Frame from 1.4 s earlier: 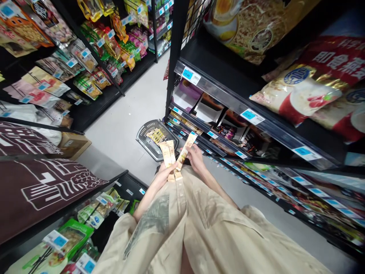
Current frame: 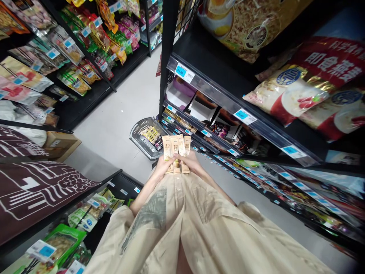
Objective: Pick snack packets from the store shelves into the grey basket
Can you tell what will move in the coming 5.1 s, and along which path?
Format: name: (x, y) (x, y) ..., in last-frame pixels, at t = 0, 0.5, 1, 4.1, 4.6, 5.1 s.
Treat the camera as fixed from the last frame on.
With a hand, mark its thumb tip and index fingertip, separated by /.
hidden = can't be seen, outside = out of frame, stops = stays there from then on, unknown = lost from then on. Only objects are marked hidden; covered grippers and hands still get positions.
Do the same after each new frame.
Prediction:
beige stick packets bunch: (184, 151) (186, 149) (225, 159) hidden hidden hidden
beige stick packets bunch: (171, 152) (168, 152) (167, 151) (174, 162) (171, 162) (169, 161)
left hand: (178, 157)/(176, 153) (178, 159)/(175, 156) (175, 157)/(173, 158) (183, 161)/(183, 166) (179, 159)/(180, 166) (177, 159)/(178, 165)
right hand: (173, 156)/(178, 155) (181, 150)/(181, 150) (228, 160)/(229, 162) unknown

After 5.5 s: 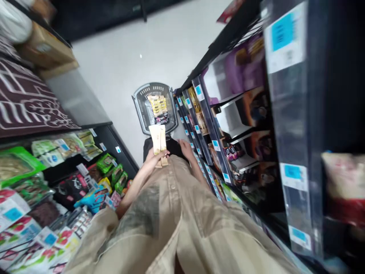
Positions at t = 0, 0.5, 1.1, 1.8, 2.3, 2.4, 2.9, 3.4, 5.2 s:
beige stick packets bunch: (159, 143) (188, 157) (191, 163) (187, 161) (190, 161) (191, 162) (207, 167) (209, 169) hidden
left hand: (169, 152)/(167, 151) (186, 159)/(188, 150) (189, 169)/(189, 157) (184, 161)/(180, 151) (190, 166)/(186, 151) (192, 168)/(188, 150) (202, 178)/(200, 168) (198, 177)/(197, 171) (149, 167)/(150, 168)
right hand: (181, 138)/(177, 140) (196, 149)/(188, 145) (185, 166)/(186, 154) (186, 164)/(183, 157) (189, 163)/(183, 159) (189, 163)/(183, 159) (191, 167)/(186, 156) (188, 170)/(185, 160) unknown

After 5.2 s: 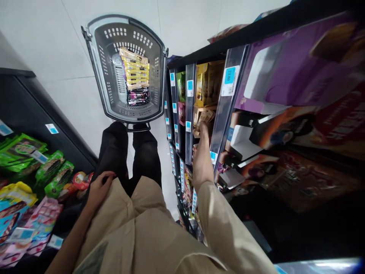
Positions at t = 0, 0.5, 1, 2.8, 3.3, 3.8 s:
left hand: (112, 176)/(114, 175) (110, 177)/(112, 175) (109, 176)/(110, 173) (112, 175)/(114, 172) (111, 173)/(113, 170) (111, 171)/(109, 164)

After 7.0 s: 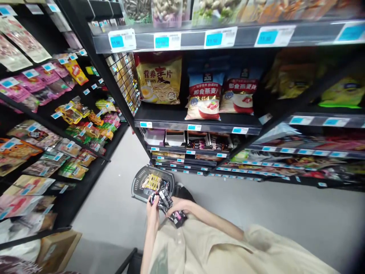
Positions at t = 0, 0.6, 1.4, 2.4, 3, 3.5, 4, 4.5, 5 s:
black and purple stick packets bunch: (168, 207) (168, 204) (169, 213) (169, 219) (169, 220) (171, 220) (169, 221) (168, 221) (168, 216)
left hand: (159, 196)/(156, 193) (150, 200)/(150, 194) (155, 207)/(155, 202) (162, 213)/(156, 205) (163, 214)/(155, 205) (159, 214)/(153, 208) (163, 213)/(156, 205) (163, 212)/(157, 203) (161, 214)/(151, 206)
right hand: (168, 220)/(166, 209) (166, 209)/(163, 210) (166, 219)/(162, 211) (168, 227)/(165, 216) (165, 229)/(166, 219) (169, 217)/(168, 212) (167, 213)/(170, 212) (164, 223)/(168, 215) (165, 211)/(168, 205)

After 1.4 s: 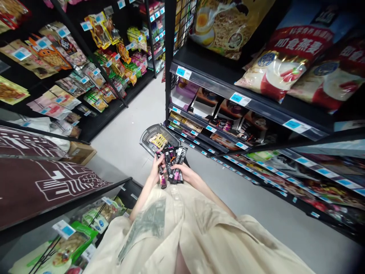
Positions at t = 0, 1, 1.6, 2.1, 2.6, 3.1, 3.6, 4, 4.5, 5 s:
left hand: (163, 155)/(162, 152) (167, 162)/(162, 155) (168, 164)/(162, 155) (163, 162)/(159, 156) (168, 162)/(163, 155) stops
right hand: (169, 167)/(167, 162) (168, 174)/(168, 166) (166, 174)/(168, 168) (172, 168)/(171, 164) (171, 164)/(173, 165) (166, 169)/(170, 166) (171, 162)/(174, 159) (173, 163)/(175, 161) (168, 166)/(171, 161) (166, 173)/(172, 169)

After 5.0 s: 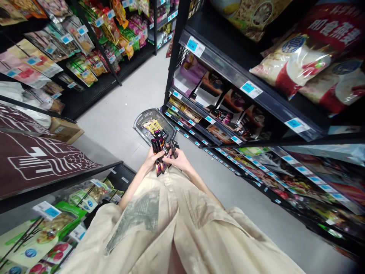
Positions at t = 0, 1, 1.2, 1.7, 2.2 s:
right hand: (163, 160)/(169, 156) (166, 153)/(168, 152) (168, 151)/(169, 147) (167, 149)/(171, 153) (159, 152)/(165, 158)

